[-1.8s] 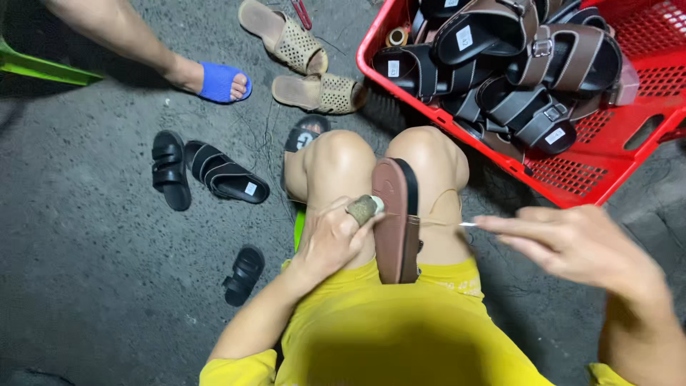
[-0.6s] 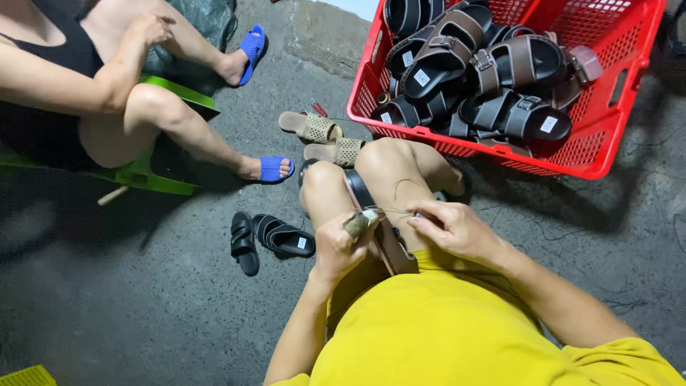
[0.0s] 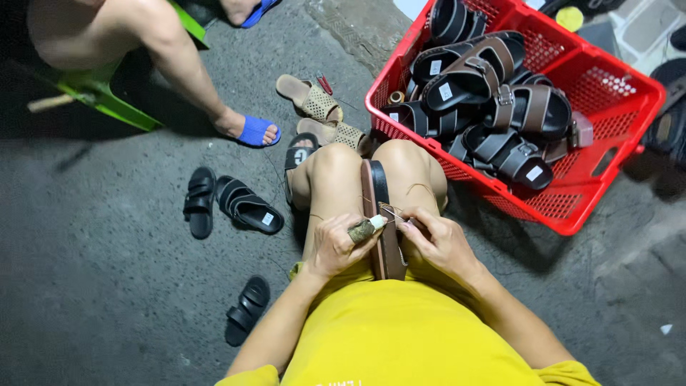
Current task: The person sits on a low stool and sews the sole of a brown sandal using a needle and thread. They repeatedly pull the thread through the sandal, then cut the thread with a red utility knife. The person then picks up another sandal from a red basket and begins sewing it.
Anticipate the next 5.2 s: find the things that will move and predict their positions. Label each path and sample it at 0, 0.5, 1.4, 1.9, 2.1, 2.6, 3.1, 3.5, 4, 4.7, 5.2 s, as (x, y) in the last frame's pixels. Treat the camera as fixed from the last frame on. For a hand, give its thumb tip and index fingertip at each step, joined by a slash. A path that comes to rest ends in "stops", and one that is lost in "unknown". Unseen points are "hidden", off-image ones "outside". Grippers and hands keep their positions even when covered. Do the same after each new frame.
wooden-handled sewing awl: (408, 221) (414, 222) (396, 224) (391, 220) (506, 160) (435, 185) (419, 211) (424, 192) (421, 194) (419, 194) (406, 194)
tan sewing thread: (400, 208) (401, 210) (378, 221) (375, 208) (386, 209) (381, 194) (393, 207) (390, 193) (357, 189) (385, 194) (365, 206)
left hand: (379, 233)/(367, 227) (382, 230)/(367, 227) (348, 193)/(355, 198) (334, 170)/(346, 184) (332, 171)/(343, 184) (324, 168)/(336, 180) (355, 138)/(366, 159) (335, 52)/(348, 74) (313, 123)/(295, 114) (388, 209)/(377, 151) (360, 214)/(362, 218)
right hand: (402, 228)/(397, 217) (410, 221)/(404, 214) (395, 228)/(378, 216) (385, 219)/(376, 214) (488, 148)/(502, 137) (427, 188)/(425, 183) (419, 221)/(406, 196) (406, 203)/(409, 200) (423, 205)/(407, 191) (416, 209)/(398, 196) (405, 208)/(389, 196)

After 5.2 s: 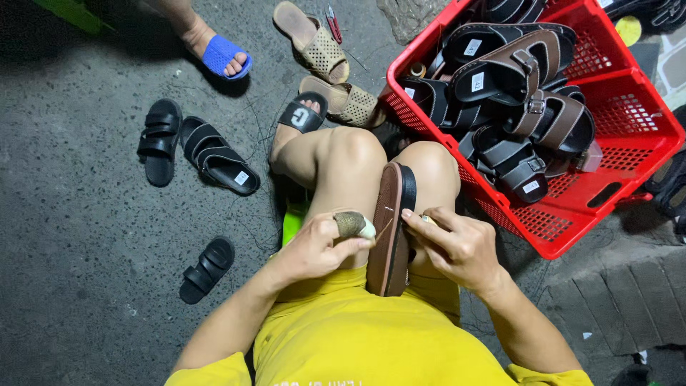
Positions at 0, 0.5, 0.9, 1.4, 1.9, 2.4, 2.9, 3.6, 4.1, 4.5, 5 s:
wooden-handled sewing awl: (424, 220) (432, 218) (460, 236) (438, 232) (436, 231) (581, 206) (449, 240) (447, 219) (429, 209) (429, 212) (439, 217)
tan sewing thread: (379, 232) (390, 215) (425, 218) (416, 215) (413, 219) (407, 218) (405, 223) (393, 209) (393, 209) (387, 222) (393, 214)
left hand: (372, 241)/(373, 244) (384, 224)/(389, 197) (380, 201)/(358, 202) (369, 169)/(350, 182) (362, 172)/(354, 172) (342, 232)/(327, 228) (420, 102)/(422, 116) (395, 224)/(398, 153) (407, 223)/(401, 153) (379, 225)/(391, 228) (386, 215)/(390, 195)
right hand: (420, 235)/(405, 218) (423, 228)/(410, 214) (468, 251)/(453, 231) (440, 240)/(430, 231) (439, 238)/(430, 231) (607, 197)/(587, 190) (423, 245)/(422, 245) (437, 234)/(419, 211) (421, 230)/(407, 206) (421, 228)/(410, 213) (437, 230)/(421, 215)

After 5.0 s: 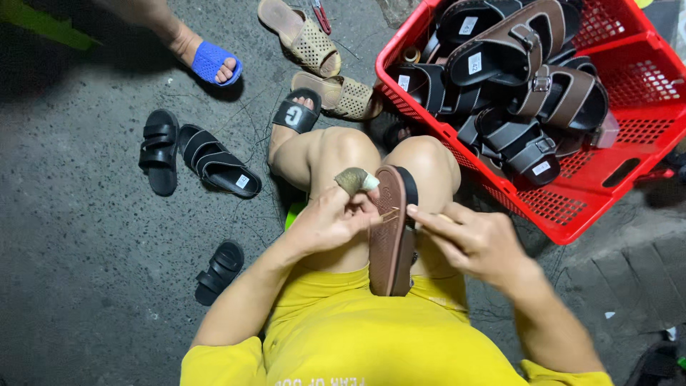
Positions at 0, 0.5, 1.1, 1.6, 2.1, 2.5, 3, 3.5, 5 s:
wooden-handled sewing awl: (431, 219) (444, 240) (434, 231) (449, 244) (432, 231) (431, 238) (432, 230) (596, 209) (442, 207)
tan sewing thread: (388, 214) (402, 216) (399, 213) (401, 226) (398, 224) (397, 227) (396, 225) (402, 223) (381, 199)
left hand: (377, 220)/(380, 199) (353, 173)/(329, 186) (348, 173)/(331, 184) (362, 226)/(366, 224) (354, 219)/(358, 218) (352, 214)/(356, 213) (344, 215)/(348, 216) (340, 203)/(349, 205) (398, 226)/(393, 161)
right hand: (429, 232)/(412, 218) (445, 249)/(438, 246) (429, 235)/(416, 228) (441, 251)/(437, 240) (429, 235)/(423, 231) (427, 243)/(418, 238) (431, 237)/(425, 228) (629, 202)/(598, 195) (433, 225)/(414, 209)

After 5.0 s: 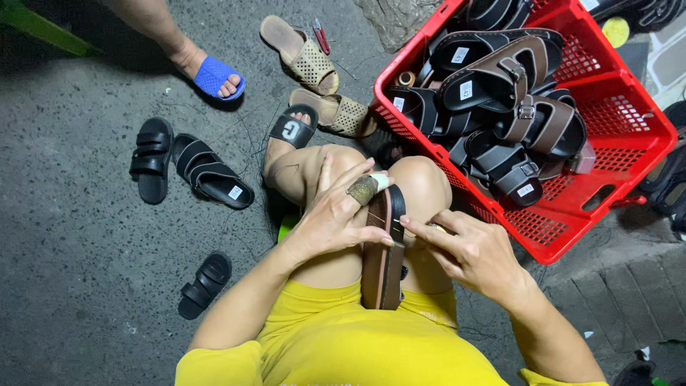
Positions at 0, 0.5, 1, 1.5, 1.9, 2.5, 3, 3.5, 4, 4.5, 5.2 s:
wooden-handled sewing awl: (435, 228) (426, 217) (421, 226) (440, 228) (436, 263) (469, 222) (427, 251) (589, 248) (439, 244) (439, 218) (423, 216)
tan sewing thread: (378, 222) (378, 222) (371, 232) (386, 224) (419, 232) (431, 234) (421, 236) (402, 233) (403, 232) (378, 211) (416, 201)
left hand: (394, 245)/(390, 182) (408, 238)/(380, 186) (377, 253)/(379, 248) (375, 221)/(373, 213) (349, 194)/(339, 202) (409, 241)/(384, 244) (400, 254)/(376, 258) (334, 236)/(325, 228) (363, 182)/(368, 203) (354, 93)/(347, 110) (393, 233)/(383, 180)
right hand: (427, 245)/(409, 229) (407, 232)/(399, 215) (420, 235)/(402, 224) (436, 241)/(419, 226) (437, 273)/(428, 259) (470, 233)/(470, 221) (418, 254)/(417, 244) (637, 225)/(625, 219) (417, 245)/(414, 242) (435, 229)/(421, 208) (415, 232)/(399, 220)

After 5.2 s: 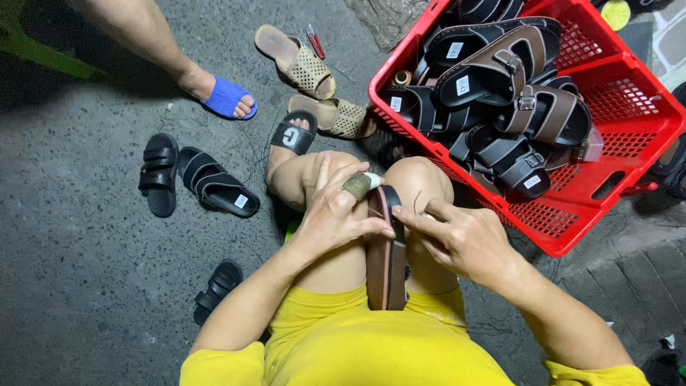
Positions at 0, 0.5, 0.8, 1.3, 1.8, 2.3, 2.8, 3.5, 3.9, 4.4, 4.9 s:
wooden-handled sewing awl: (422, 217) (417, 218) (420, 219) (436, 241) (428, 236) (436, 229) (438, 236) (424, 217) (420, 218) (413, 213) (422, 211)
tan sewing thread: (415, 202) (369, 228) (380, 211) (412, 218) (410, 225) (402, 219) (406, 225) (352, 192) (382, 216) (382, 216) (377, 209)
left hand: (393, 235)/(381, 183) (358, 237)/(365, 235) (365, 217)/(370, 209) (354, 202)/(337, 206) (365, 190)/(343, 206) (343, 200)/(313, 220) (360, 229)/(364, 222) (352, 106)/(334, 138) (388, 235)/(384, 178) (372, 220)/(361, 209) (374, 208)/(373, 202)
right hand: (416, 233)/(399, 222) (407, 234)/(396, 220) (410, 230)/(400, 218) (444, 253)/(428, 235) (429, 246)/(418, 233) (436, 238)/(426, 228) (414, 242)/(419, 224) (421, 231)/(405, 211) (427, 230)/(402, 216) (407, 224)/(395, 216) (414, 225)/(401, 212)

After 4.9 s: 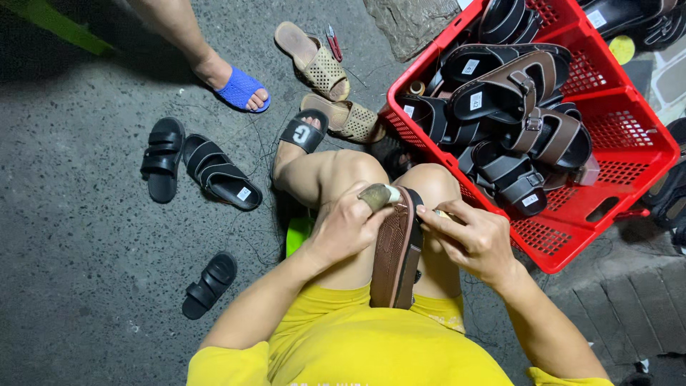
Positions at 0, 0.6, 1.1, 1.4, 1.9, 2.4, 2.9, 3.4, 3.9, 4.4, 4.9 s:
brown sandal with black footbed: (397, 249) (397, 249) (397, 249) (397, 249) (397, 249) (397, 249) (397, 249) (396, 244) (401, 240) (386, 247) (382, 250)
wooden-handled sewing awl: (439, 216) (448, 242) (440, 234) (445, 232) (471, 242) (456, 220) (435, 210) (423, 202) (427, 264) (409, 261) (409, 256)
tan sewing thread: (399, 209) (420, 232) (423, 221) (427, 218) (415, 220) (406, 170) (386, 199) (393, 204) (393, 204) (306, 223) (369, 256)
left hand: (396, 208)/(395, 202) (375, 182)/(363, 183) (390, 181)/(360, 201) (387, 183)/(353, 201) (368, 236)/(335, 240) (423, 57)/(427, 84) (380, 197)/(370, 158) (410, 225)/(387, 186) (394, 275)/(390, 202) (369, 274)/(350, 267) (359, 262)/(365, 260)
right hand: (430, 229)/(418, 215) (454, 253)/(436, 240) (444, 242)/(429, 231) (445, 240)/(434, 227) (439, 251)/(451, 219) (431, 224)/(430, 218) (441, 222)/(416, 204) (416, 211)/(407, 203) (422, 273)/(400, 255) (397, 266)/(386, 255) (409, 268)/(389, 251)

